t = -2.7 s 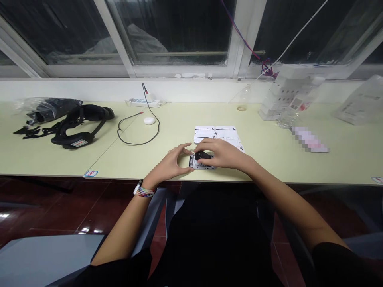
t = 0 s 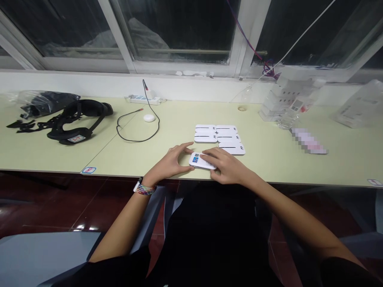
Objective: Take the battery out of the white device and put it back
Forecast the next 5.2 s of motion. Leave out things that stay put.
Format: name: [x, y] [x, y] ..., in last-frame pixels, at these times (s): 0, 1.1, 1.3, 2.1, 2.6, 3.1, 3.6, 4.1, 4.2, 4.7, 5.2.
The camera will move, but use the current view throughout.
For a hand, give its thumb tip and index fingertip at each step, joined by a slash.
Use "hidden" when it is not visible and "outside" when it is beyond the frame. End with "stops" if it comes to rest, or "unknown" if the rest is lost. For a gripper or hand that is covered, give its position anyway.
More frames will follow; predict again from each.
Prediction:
white pocket device: [202, 163] [202, 161] [203, 159] [200, 148] [206, 119] [205, 124] [204, 129] stops
white pocket device: [206, 138] [206, 138] [206, 138] [206, 138] [206, 138] [205, 141] [205, 149] [206, 151] [205, 151] [207, 161] [204, 160]
white pocket device: [205, 128] [205, 128] [205, 128] [205, 128] [205, 128] [205, 132] [205, 138] stops
left hand: [193, 167]/[194, 143] [189, 160]/[202, 157] [193, 160]/[201, 153] [194, 151]/[192, 142] [189, 152]/[190, 145] [190, 154]/[194, 145] [194, 158]/[198, 147] [196, 159]/[200, 149] [196, 158]/[200, 150] [202, 162]/[204, 158] [202, 168]/[205, 152]
right hand: [211, 169]/[197, 159] [216, 162]/[202, 158] [214, 163]/[204, 157] [209, 147]/[198, 140] [212, 122]/[208, 119] [208, 125]/[202, 123] [208, 132]/[202, 129] [208, 135]/[203, 135] [208, 146]/[205, 146] [216, 166]/[207, 160] [212, 162]/[204, 152]

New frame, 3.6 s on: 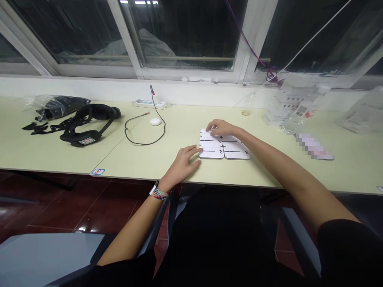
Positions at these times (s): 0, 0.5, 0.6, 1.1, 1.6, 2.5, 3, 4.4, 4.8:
white pocket device: [211, 152] [213, 154] [213, 154] [214, 164] stops
white back cover with blue label: hidden hidden hidden hidden [209, 162] [209, 165] [209, 165] [235, 144] [237, 143]
left hand: [199, 161]/[203, 150] [202, 162]/[206, 152] [202, 161]/[206, 153] [208, 165]/[210, 161] [208, 171]/[211, 155] [206, 174]/[211, 155] [207, 174]/[212, 153] [205, 172]/[208, 149] [203, 171]/[206, 145]
right hand: [213, 135]/[207, 133] [213, 139]/[209, 138] [214, 149]/[211, 150] [221, 170]/[213, 163] [217, 166]/[210, 155] [223, 171]/[221, 173] [221, 168]/[220, 171] [239, 145]/[238, 140] [212, 165]/[208, 168]

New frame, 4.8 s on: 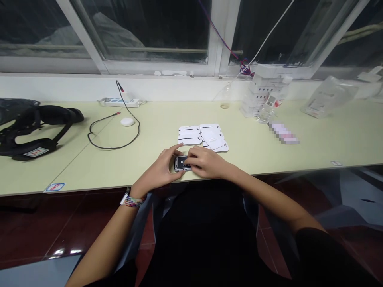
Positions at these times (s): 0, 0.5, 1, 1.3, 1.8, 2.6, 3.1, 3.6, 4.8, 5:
flat black battery: [186, 162] [182, 164] hidden hidden hidden hidden hidden [191, 162] [214, 159] [213, 159]
right hand: [191, 163]/[189, 167] [188, 162]/[185, 164] [183, 162]/[184, 164] [183, 163]/[185, 163] [183, 163]/[183, 165] [183, 164]/[185, 165] [183, 162]/[185, 163] [186, 168]/[184, 165] [223, 161]/[222, 155] [223, 162]/[221, 155]

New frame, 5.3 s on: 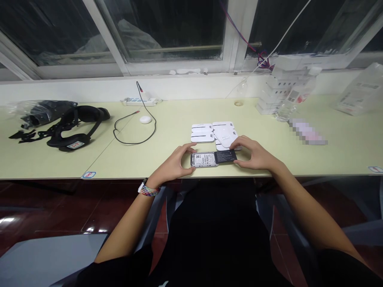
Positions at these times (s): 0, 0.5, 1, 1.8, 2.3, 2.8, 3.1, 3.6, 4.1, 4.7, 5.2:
flat black battery: [226, 156] [225, 157] [219, 153] [207, 154] [202, 160] [205, 160] [205, 160] hidden hidden hidden hidden
white back cover with blue label: [225, 137] [225, 137] [225, 137] [225, 137] [225, 137] [224, 136] [223, 137] [206, 159] stops
left hand: [193, 168]/[197, 144] [193, 168]/[197, 144] [194, 168]/[198, 144] [195, 168]/[198, 144] [195, 168]/[197, 143] [194, 169]/[198, 145] [194, 168]/[198, 145] [194, 169]/[197, 144] [194, 168]/[201, 156] [196, 165]/[204, 155] [196, 162]/[205, 154]
right hand: [235, 160]/[232, 152] [235, 161]/[231, 152] [226, 156]/[223, 144] [201, 159]/[199, 155] [200, 168]/[188, 154] [223, 136]/[223, 128] [225, 140]/[223, 129] [208, 166]/[202, 169] [214, 168]/[208, 165] [216, 167]/[205, 154] [219, 162]/[208, 157]

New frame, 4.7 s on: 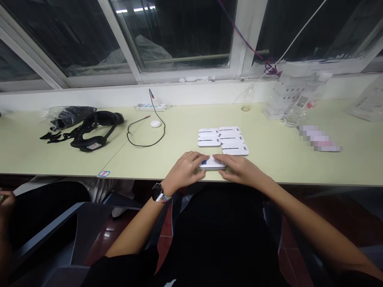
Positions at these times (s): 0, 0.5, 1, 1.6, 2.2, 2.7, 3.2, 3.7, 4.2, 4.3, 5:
white pocket device: [209, 131] [209, 131] [209, 131] [209, 131] [209, 131] [209, 131] [208, 134] [208, 139] stops
white pocket device: [212, 164] [212, 163] [214, 163] [214, 163] [206, 134] [208, 126] [208, 126] [208, 131] stops
white pocket device: [209, 141] [209, 141] [209, 141] [209, 141] [209, 141] [208, 143] [209, 145] [210, 150] [209, 151] [209, 151] [206, 161]
left hand: [202, 168]/[211, 158] [202, 165]/[211, 158] [205, 164]/[209, 152] [205, 170]/[214, 153] [202, 144]/[197, 123] [210, 150]/[210, 137] [205, 149]/[209, 141] [208, 153]/[210, 148] [209, 155]/[212, 148] [210, 156]/[214, 152] [205, 159]/[208, 151]
right hand: [222, 170]/[212, 157] [225, 166]/[214, 161] [223, 164]/[217, 156] [223, 164]/[217, 156] [212, 141]/[205, 129] [211, 127]/[208, 125] [213, 128]/[208, 126] [212, 133]/[208, 130] [213, 128]/[209, 127] [216, 130]/[211, 130] [219, 159]/[213, 154]

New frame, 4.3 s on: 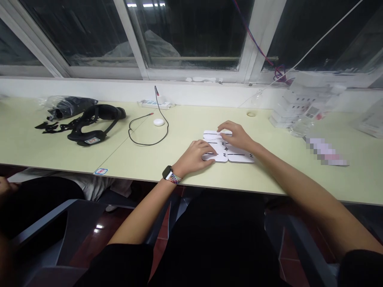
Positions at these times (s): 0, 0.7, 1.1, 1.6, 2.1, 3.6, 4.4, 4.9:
white pocket device: [215, 155] [213, 166] stops
white back cover with blue label: hidden [212, 165] [212, 166] [212, 166] [212, 167] [213, 166] [242, 140] [241, 143]
left hand: [214, 160]/[218, 156] [209, 163]/[213, 155] [213, 175]/[216, 159] [209, 175]/[216, 151] [210, 175]/[216, 152] [211, 175]/[217, 150] [212, 175]/[210, 141] [207, 175]/[208, 144]
right hand: [222, 134]/[217, 133] [224, 165]/[219, 159] [226, 175]/[219, 171] [227, 173]/[224, 175] [225, 172]/[226, 175] [220, 174]/[211, 161] [250, 138]/[253, 144] [245, 145]/[243, 138]

